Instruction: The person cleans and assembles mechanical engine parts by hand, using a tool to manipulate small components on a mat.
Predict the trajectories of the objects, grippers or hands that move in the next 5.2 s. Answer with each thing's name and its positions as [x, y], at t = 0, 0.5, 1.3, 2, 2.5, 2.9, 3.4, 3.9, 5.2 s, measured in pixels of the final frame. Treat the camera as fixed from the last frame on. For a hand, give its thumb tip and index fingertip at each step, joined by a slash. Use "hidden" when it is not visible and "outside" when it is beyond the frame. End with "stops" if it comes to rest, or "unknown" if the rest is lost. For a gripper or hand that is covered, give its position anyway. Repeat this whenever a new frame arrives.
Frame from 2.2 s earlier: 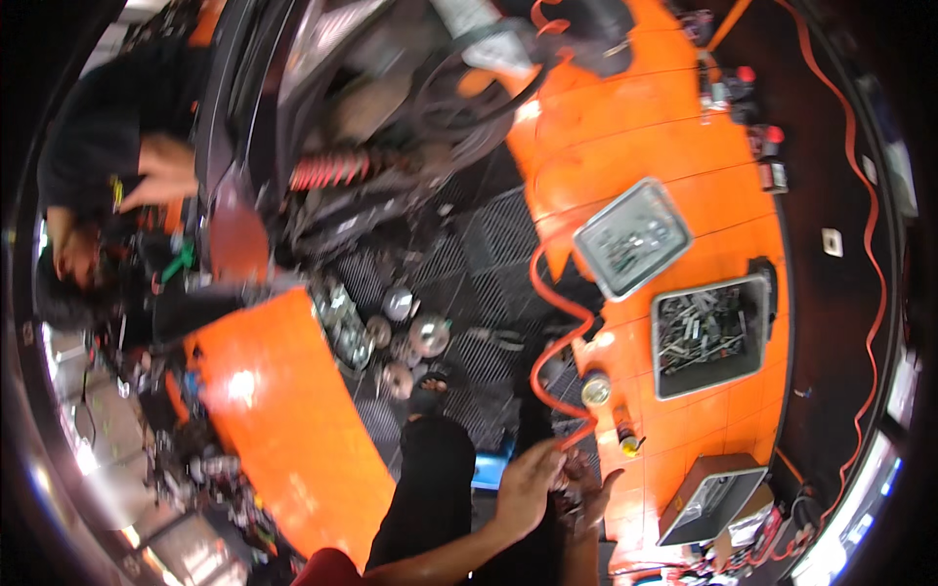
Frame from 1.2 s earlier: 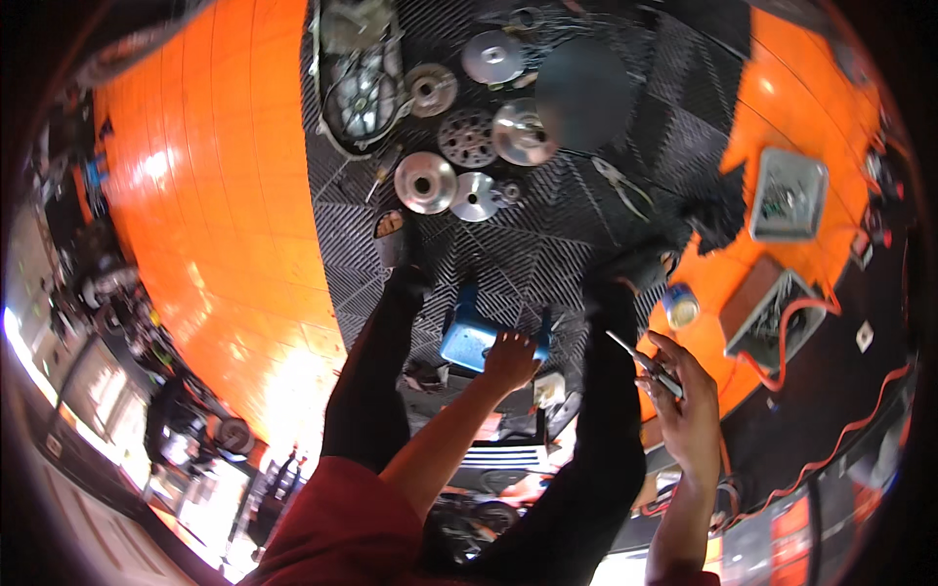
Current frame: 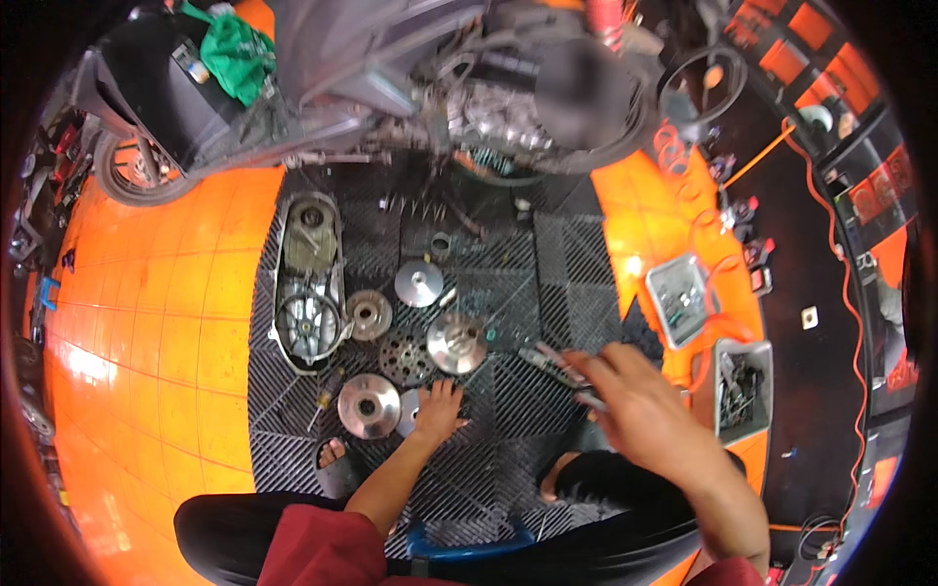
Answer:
metal air blow gun: [569, 375] [547, 381] [507, 286] [491, 328] [449, 317] [436, 311] [427, 356] [442, 332] [490, 300]
orange coiled air hose: [715, 315] [730, 301] [683, 220] [678, 234] [648, 245] [630, 249] [626, 244] [631, 243] [671, 243]
small black ramp plate: hidden hidden [418, 289] [412, 330] [362, 316] [373, 322] [366, 325] [367, 327] [383, 311]
left hand: [465, 426]/[459, 387] [507, 312]/[496, 250] [436, 320]/[399, 233] [430, 350]/[403, 273] [343, 279]/[387, 283] [359, 284]/[394, 290] [349, 284]/[388, 287] [347, 284]/[390, 288] [406, 339]/[358, 256]
right hand: [600, 410]/[575, 358] [520, 410]/[530, 362] [485, 308]/[488, 276] [479, 365]/[467, 320] [426, 359]/[424, 317] [414, 343]/[411, 307] [412, 381]/[404, 347] [421, 357]/[421, 326] [461, 328]/[462, 285]

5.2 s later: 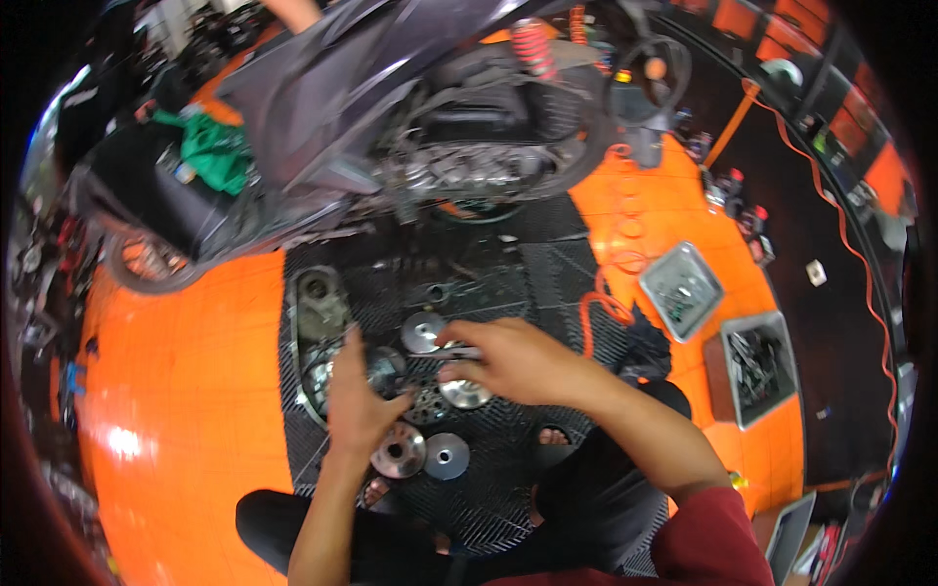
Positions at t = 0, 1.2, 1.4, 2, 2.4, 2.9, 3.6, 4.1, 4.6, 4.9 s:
metal air blow gun: [462, 353] [697, 297] [697, 293] [729, 282] [612, 354] [519, 305] [585, 437] [590, 393] [572, 381] [562, 380]
orange coiled air hose: [619, 267] [733, 241] [717, 234] [723, 240] [661, 268] [631, 253] [608, 345] [607, 324] [608, 235] [611, 230]
small black ramp plate: [384, 372] [436, 376] [487, 383] [676, 299] stops
left hand: [408, 392]/[354, 329] [463, 377]/[442, 358] [517, 401]/[486, 372] [663, 315]/[654, 289] [519, 362]/[509, 361] [538, 385]/[522, 361] [606, 431]/[586, 418] [602, 395]/[587, 397] [589, 381]/[573, 387] [581, 379]/[566, 385]
right hand: [440, 381]/[438, 344] [661, 296]/[671, 290] [661, 287]/[669, 283] [714, 283]/[719, 281] [591, 367]/[589, 352] [512, 319]/[508, 290] [572, 243]/[551, 249] [557, 228]/[559, 257] [521, 267]/[550, 304] [531, 263]/[572, 296]

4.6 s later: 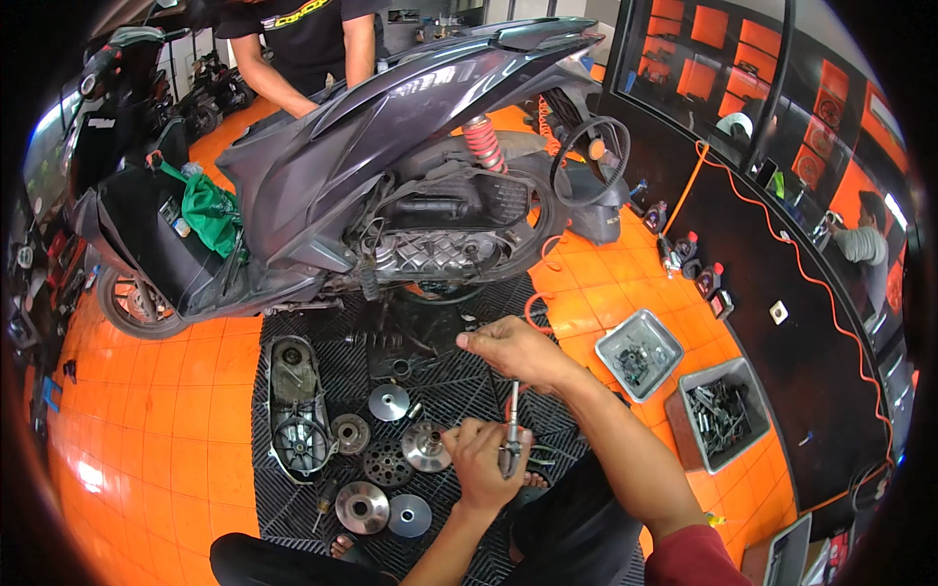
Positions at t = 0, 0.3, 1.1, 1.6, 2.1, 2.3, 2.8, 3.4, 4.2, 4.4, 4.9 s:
metal air blow gun: [511, 432] [502, 432] [503, 436] [507, 422] [496, 416] [476, 413] [452, 406] [452, 413] [435, 435] [458, 477] [433, 455]
orange coiled air hose: [538, 305] [540, 300] [558, 299] [556, 292] [552, 305] [547, 307] [548, 349] [574, 330] [575, 343] [580, 320] [556, 333]
steel pulley disc with hub: [362, 507] [362, 507] [362, 507] [362, 507] [362, 507] [362, 507] [362, 507] [364, 498] [349, 482] [364, 439] [380, 462]
left hand: [527, 431]/[514, 439] [520, 430]/[508, 437] [520, 431]/[507, 440] [525, 421]/[510, 431] [514, 417]/[501, 425] [497, 408]/[487, 424] [504, 419]/[441, 370] [398, 497]/[342, 486] [320, 461]/[344, 442] [327, 417]/[370, 407] [349, 435]/[391, 433]
right hand: [459, 334]/[484, 364] [466, 330]/[501, 356] [485, 333]/[485, 280] [511, 335]/[504, 296] [504, 360]/[483, 317] [499, 366]/[472, 327] [484, 424]/[454, 383] [483, 409]/[436, 390] [450, 450]/[419, 411] [452, 504]/[447, 460] [415, 475]/[433, 451]

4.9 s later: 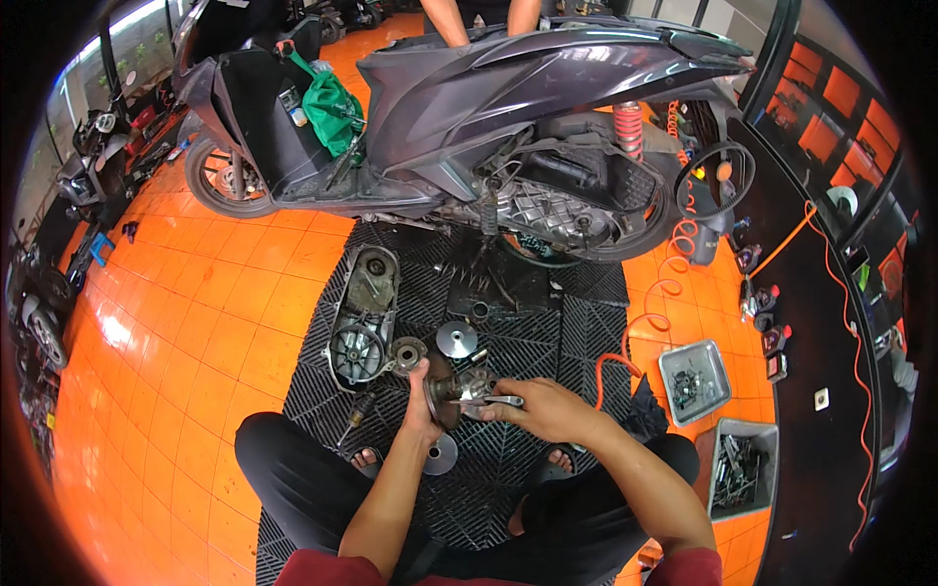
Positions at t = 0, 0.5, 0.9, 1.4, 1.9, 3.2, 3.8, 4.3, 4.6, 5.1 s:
metal air blow gun: [501, 400] [484, 367] [504, 378] [515, 391] [503, 391] [501, 396] [519, 364] [512, 381] [517, 378] [515, 358]
orange coiled air hose: [654, 322] [631, 313] [638, 309] [643, 317] [638, 325] [641, 318] stops
steel pulley disc with hub: [443, 391] [421, 382] [414, 378] [422, 375] [440, 385] [454, 390] [476, 395] [471, 396] stops
left hand: [417, 356]/[455, 368] [394, 355]/[425, 358] [389, 349]/[411, 353] [388, 350]/[420, 351] [398, 355]/[440, 359] [426, 358]/[461, 364] [434, 364]/[489, 369] [441, 364]/[486, 376] [441, 362]/[488, 373] [424, 364]/[480, 365]
right hand: [481, 413]/[499, 397] [467, 373]/[476, 371] [485, 395]/[496, 384] [495, 401]/[502, 394] [484, 403]/[499, 388] [482, 412]/[496, 418] [500, 370]/[513, 365] [495, 392]/[507, 380] [498, 392]/[510, 379] [496, 367]/[512, 354]

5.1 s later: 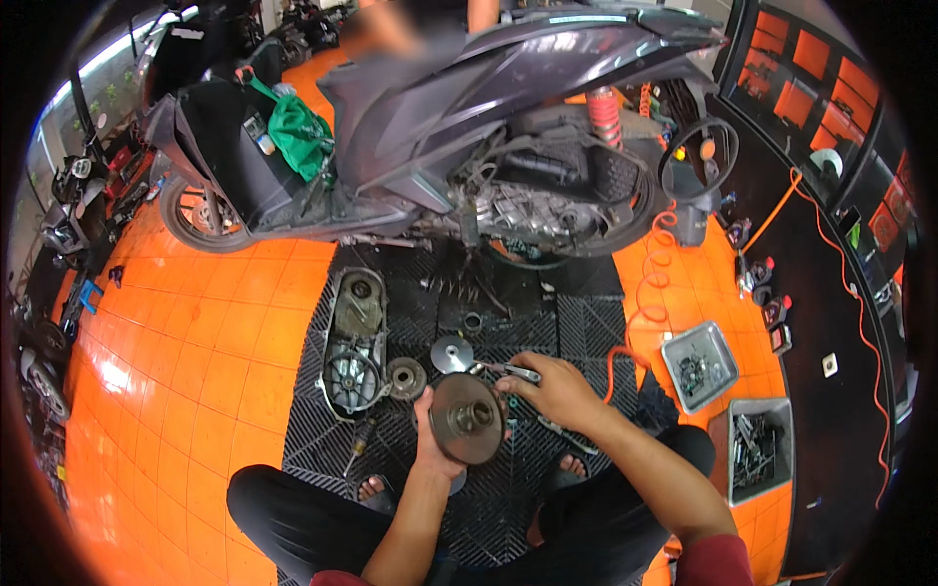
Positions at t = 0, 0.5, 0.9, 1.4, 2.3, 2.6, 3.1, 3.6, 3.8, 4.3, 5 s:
metal air blow gun: [516, 372] [522, 370] [511, 355] [511, 386] [534, 387] [505, 401] [506, 414] [519, 403] [525, 408] [518, 417] [518, 384]
orange coiled air hose: [651, 314] [640, 312] [641, 335] [638, 317] [672, 308] [652, 311] [635, 317] [656, 312] [656, 315] [646, 311] [651, 308]
steel pulley disc with hub: [467, 418] [460, 397] [439, 391] [452, 397] [477, 408] [470, 408] [469, 407] [440, 392] [433, 394] [443, 394] [474, 404]
left hand: [422, 388]/[480, 383] [395, 391]/[442, 365] [369, 387]/[378, 359] [365, 378]/[373, 374] [443, 384]/[444, 391] [448, 385]/[444, 387] [446, 385]/[444, 386] [424, 382]/[420, 376] [412, 381]/[408, 375] [408, 375]/[408, 372] [436, 379]/[442, 384]
right hand: [496, 385]/[512, 368] [501, 382]/[502, 389] [505, 378]/[506, 363] [513, 394]/[513, 390] [520, 397]/[527, 374] [492, 414]/[511, 393] [491, 433]/[501, 411] [503, 432]/[510, 406] [508, 426]/[519, 404] [504, 434]/[518, 411] [505, 396]/[522, 376]

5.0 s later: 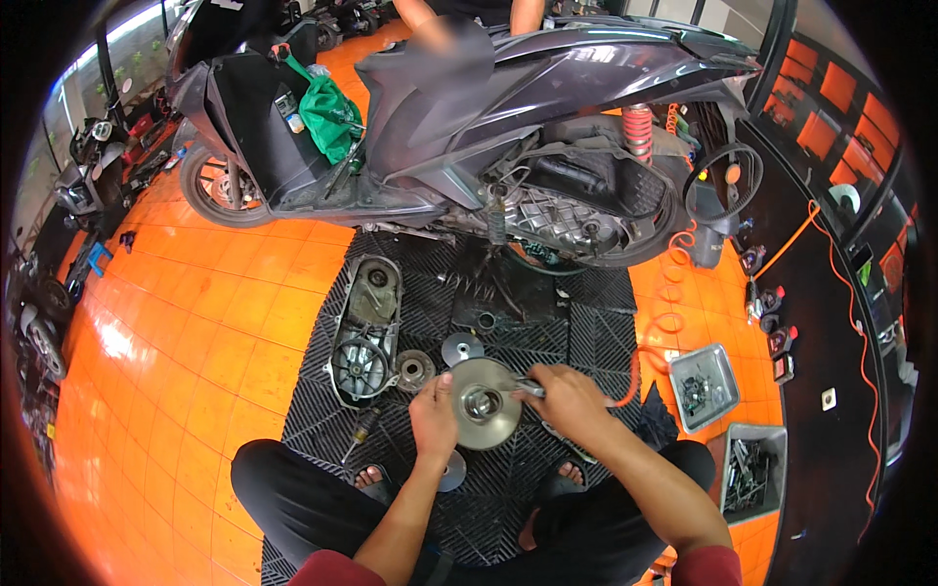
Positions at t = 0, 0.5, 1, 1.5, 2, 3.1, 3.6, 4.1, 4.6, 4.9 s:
metal air blow gun: [528, 387] [568, 388] [531, 392] [534, 394] [527, 416] [531, 420] [542, 413] [556, 411] [584, 399] [583, 381]
orange coiled air hose: [664, 322] [672, 316] [673, 316] [675, 293] [665, 351] [659, 324] [676, 322] [681, 315] [693, 301] [690, 312]
steel pulley disc with hub: [481, 403] [450, 379] [443, 369] [477, 380] [426, 378] [445, 388] [441, 390] [449, 396] [453, 401] [464, 407]
left hand: [446, 375]/[450, 380] [397, 367]/[421, 361] [419, 361]/[431, 346] [461, 372]/[436, 344] [404, 374]/[445, 357] [433, 374]/[451, 361] [422, 365]/[447, 359] [445, 365]/[464, 363] [455, 373]/[460, 363] [465, 380]/[483, 373]
right hand: [514, 397]/[532, 379] [555, 407]/[557, 393] [510, 403]/[507, 377] [512, 394]/[504, 382] [509, 433]/[514, 406] [511, 439]/[498, 414] [518, 429]/[505, 393] [529, 426]/[516, 399] [565, 421]/[547, 394] [565, 403]/[547, 386]

